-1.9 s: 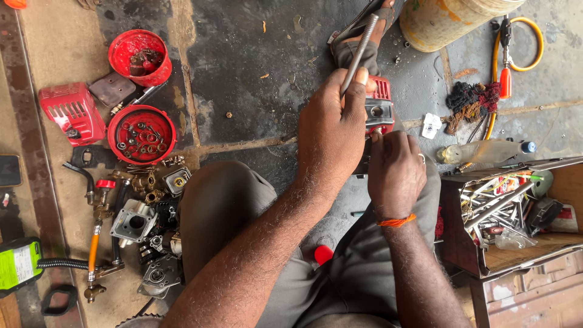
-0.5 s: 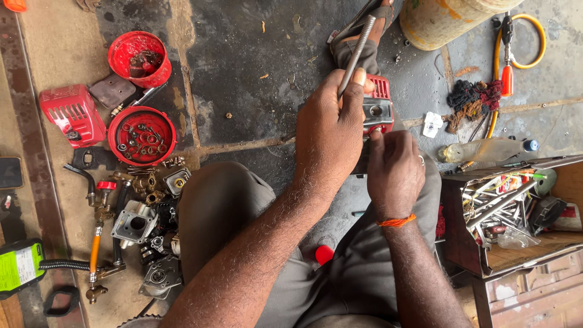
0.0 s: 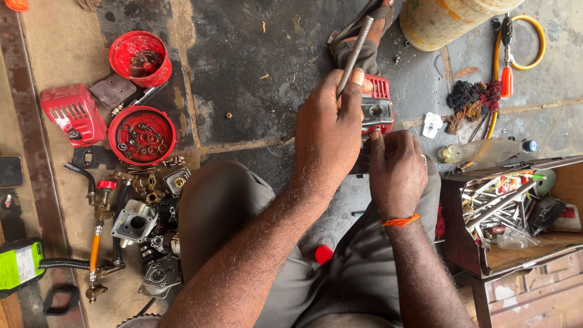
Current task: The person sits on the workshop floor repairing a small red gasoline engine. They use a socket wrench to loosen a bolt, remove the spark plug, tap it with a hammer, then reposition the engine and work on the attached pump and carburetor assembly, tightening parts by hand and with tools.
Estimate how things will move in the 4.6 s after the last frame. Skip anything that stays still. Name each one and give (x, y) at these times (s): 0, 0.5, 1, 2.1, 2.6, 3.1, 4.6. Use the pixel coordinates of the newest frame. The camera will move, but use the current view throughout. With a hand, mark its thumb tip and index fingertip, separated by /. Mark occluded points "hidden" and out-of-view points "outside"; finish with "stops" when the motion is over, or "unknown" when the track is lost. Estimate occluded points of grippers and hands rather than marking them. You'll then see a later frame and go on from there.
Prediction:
steel T-shaped socket wrench: (348, 71) (343, 70) (343, 70) (340, 73) (362, 106) (360, 150) (356, 131)
old sooty spark plug: hidden hidden hidden (374, 142) (412, 148) (412, 153) (401, 146)
small red gasoline engine: (369, 117) (367, 116) (367, 116) (365, 116) (336, 110) stops
left hand: (358, 77)/(362, 89) (358, 73)/(362, 90) (358, 74)/(363, 88) (356, 77)/(359, 91) (384, 113)/(374, 119) (406, 158)/(413, 151) (402, 151)/(408, 137)
right hand: (372, 134)/(386, 147) (371, 135)/(384, 145) (367, 137)/(384, 146) (361, 142)/(389, 130) (425, 158)/(415, 154) (422, 163)/(406, 167) (407, 152)/(393, 134)

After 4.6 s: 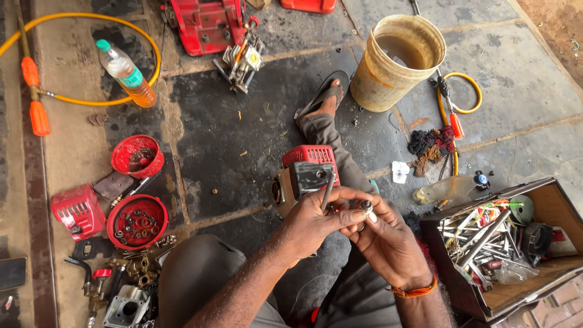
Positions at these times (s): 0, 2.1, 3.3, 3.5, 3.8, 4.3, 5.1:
steel T-shaped socket wrench: (324, 202) (214, 168) (215, 190) (214, 198) (219, 203) (225, 202) (240, 214)
old sooty spark plug: (365, 209) (216, 127) (227, 152) (229, 168) (238, 175) (244, 171) (268, 191)
left hand: (363, 215)/(368, 201) (205, 128)/(221, 123) (237, 163)/(225, 153) (242, 177)/(225, 162) (249, 184)/(234, 168) (253, 182)/(243, 164) (260, 195)/(276, 182)
right hand: (373, 213)/(359, 198) (400, 214)/(420, 194) (313, 276)/(322, 257) (310, 278)/(322, 261) (307, 280)/(321, 265) (310, 280)/(326, 269) (313, 283)/(318, 270)

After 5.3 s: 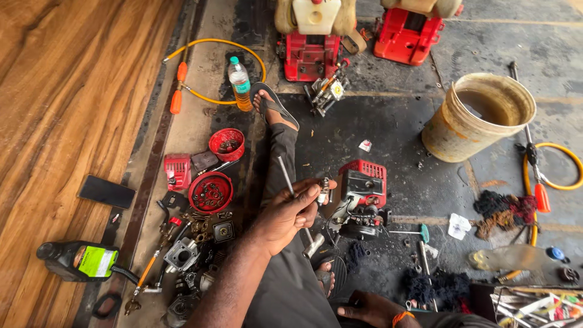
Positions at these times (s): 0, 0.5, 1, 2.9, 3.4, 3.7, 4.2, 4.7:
steel T-shaped socket wrench: (298, 205) (301, 209) (309, 246) (216, 231) (324, 298) (307, 308) (314, 312) (321, 315)
old sooty spark plug: (324, 190) (328, 195) (337, 244) hidden hidden hidden hidden hidden
small yellow spark plug box: hidden hidden hidden outside outside (371, 309) (373, 313) (380, 319)
left hand: (314, 188)/(332, 187) (319, 192)/(337, 193) (338, 243)/(342, 241) (233, 229)/(221, 241) (349, 314)/(352, 296) (336, 313)/(344, 303) (348, 311)/(352, 302) (344, 315)/(355, 313)
right hand: (340, 310)/(352, 305) (342, 310)/(354, 306) (360, 296)/(341, 300) outside outside outside/(373, 308) outside/(377, 310) outside

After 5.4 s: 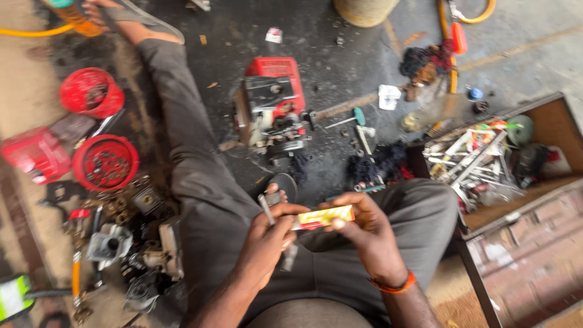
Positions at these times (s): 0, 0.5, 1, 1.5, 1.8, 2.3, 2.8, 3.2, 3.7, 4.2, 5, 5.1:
steel T-shaped socket wrench: (275, 228) (295, 230) (298, 228) (295, 228) (283, 226) (277, 224) (264, 222) (266, 224) (281, 233) (337, 176) (332, 171) (333, 170)
new shiny spark plug: hidden hidden (302, 221) (303, 222) (310, 214) (310, 218) (294, 209) (298, 209) (242, 178) (294, 200) (313, 209) (313, 208)
small yellow spark plug box: (324, 218) (348, 212) (349, 217) (325, 224) (334, 222) (344, 238) (375, 139) (385, 119) stops
left hand: (292, 219)/(305, 216) (301, 198)/(325, 206) (303, 195)/(326, 206) (293, 193)/(323, 203) (292, 197)/(316, 203) (303, 210)/(307, 212) (284, 204)/(293, 205) (287, 205)/(296, 203) (227, 182)/(236, 175) (275, 204)/(284, 197) (307, 220)/(310, 217) (307, 220)/(311, 217)
right hand: (336, 222)/(334, 205) (345, 223)/(356, 203) (355, 218)/(365, 201) (313, 234)/(312, 217) (317, 228)/(313, 215) (320, 225)/(316, 230) (361, 145)/(368, 136) (323, 219)/(312, 212) (311, 250)/(310, 246) (327, 211)/(318, 203) (324, 206)/(315, 203) (325, 206)/(316, 203)

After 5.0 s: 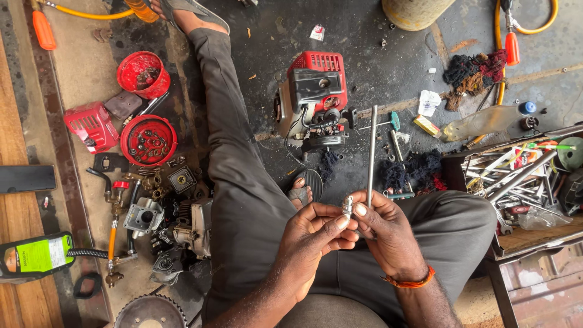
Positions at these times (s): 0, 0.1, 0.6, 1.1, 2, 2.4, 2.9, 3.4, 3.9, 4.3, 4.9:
steel T-shaped socket wrench: (371, 171) (371, 171) (377, 174) (372, 178) (398, 182) (414, 217) (397, 228) (419, 216) (393, 228) (422, 217) (423, 218)
new shiny spark plug: (347, 207) (348, 206) (344, 212) (345, 219) (351, 223) (346, 212) (336, 203) (335, 202) (333, 205) (335, 206) (339, 208)
left hand: (341, 216)/(344, 214) (342, 216)/(344, 214) (343, 219)/(352, 215) (352, 229)/(342, 223) (343, 219)/(355, 215) (345, 221)/(352, 208) (338, 214)/(339, 197) (336, 213)/(337, 195) (334, 214)/(336, 199) (338, 218)/(339, 202) (339, 218)/(341, 203)
right hand: (358, 205)/(349, 202) (359, 205)/(350, 202) (359, 212)/(354, 207) (359, 219)/(352, 212) (391, 197)/(378, 193) (422, 206)/(407, 197) (394, 213)/(382, 208) (413, 216)/(408, 195) (398, 225)/(394, 203) (410, 220)/(405, 202) (425, 218)/(424, 196)

